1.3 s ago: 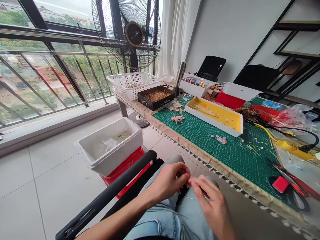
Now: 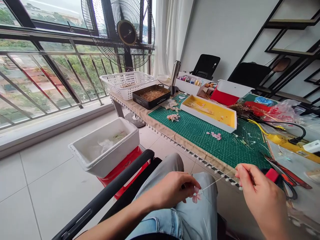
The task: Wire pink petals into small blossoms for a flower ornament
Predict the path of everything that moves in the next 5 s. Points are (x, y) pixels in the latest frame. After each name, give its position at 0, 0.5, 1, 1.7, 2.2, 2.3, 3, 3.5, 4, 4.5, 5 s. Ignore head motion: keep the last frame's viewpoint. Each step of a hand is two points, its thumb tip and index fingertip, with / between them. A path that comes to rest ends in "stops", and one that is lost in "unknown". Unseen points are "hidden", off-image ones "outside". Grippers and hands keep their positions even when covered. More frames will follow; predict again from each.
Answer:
pink petal blossom on wire: (196, 195) (180, 168) (183, 170) (185, 170) (186, 172) (188, 175) (188, 178) (187, 179) (187, 180) (191, 181) (194, 187)
left hand: (196, 191)/(200, 191) (183, 166)/(179, 167) (184, 168)/(184, 159) (186, 168)/(184, 168) (187, 172)/(186, 164) (189, 172)/(187, 169) (189, 177)/(188, 172) (187, 176)/(188, 176) (185, 177)/(188, 176) (189, 178)/(191, 179) (195, 184)/(193, 183)

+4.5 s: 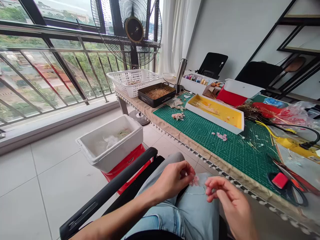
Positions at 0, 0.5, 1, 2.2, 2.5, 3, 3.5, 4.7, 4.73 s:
pink petal blossom on wire: (195, 181) (198, 187) (197, 187) (196, 188) (195, 189) (200, 187) (200, 190) (198, 178) (197, 176)
left hand: (193, 178)/(195, 178) (200, 184)/(198, 183) (204, 186)/(203, 179) (194, 186)/(201, 184) (198, 185)/(202, 184) (200, 185)/(202, 183) (203, 184)/(198, 185) (201, 172)/(196, 173) (200, 171)/(195, 171)
right hand: (210, 182)/(206, 183) (200, 179)/(198, 184) (230, 179)/(229, 183) (202, 190)/(203, 193) (199, 189)/(191, 177) (204, 182)/(196, 177) (207, 181)/(207, 185) (225, 183)/(225, 187) (226, 183)/(227, 187)

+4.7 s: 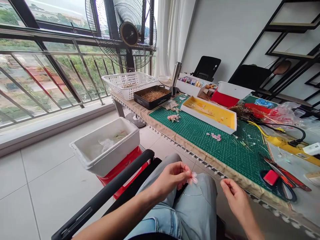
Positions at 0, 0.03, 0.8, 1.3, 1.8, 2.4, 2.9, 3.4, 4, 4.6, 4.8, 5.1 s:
pink petal blossom on wire: (193, 178) (192, 177) (193, 179) (192, 178) (190, 177) (192, 182) (193, 185) (192, 182) (196, 185) (196, 190) (192, 185) (196, 190)
left hand: (195, 172)/(191, 173) (194, 171)/(190, 171) (190, 180)/(196, 181) (188, 180)/(195, 181) (190, 177)/(193, 179) (192, 184)/(197, 180) (193, 187)/(194, 176) (195, 183)/(197, 185) (199, 183)/(199, 184) (198, 186)/(198, 188) (194, 183)/(197, 185) (197, 187)/(197, 188)
right hand: (220, 182)/(220, 186) (221, 182)/(222, 186) (204, 173)/(199, 172) (206, 174)/(199, 176) (220, 183)/(215, 185) (208, 175)/(208, 184) (195, 179)/(195, 180) (197, 186)/(190, 169) (200, 190)/(192, 192) (193, 191)/(192, 200) (202, 185)/(202, 193) (199, 188)/(192, 185)

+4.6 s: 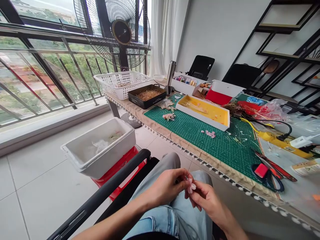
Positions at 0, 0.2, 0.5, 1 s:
pink petal blossom on wire: (191, 186) (188, 181) (191, 186) (194, 195)
left hand: (192, 182)/(193, 185) (189, 179)/(192, 181) (192, 183)/(192, 185) (199, 193)/(193, 192)
right hand: (188, 187)/(188, 196) (198, 182)/(197, 189) (195, 185)/(188, 182) (191, 184)/(187, 191)

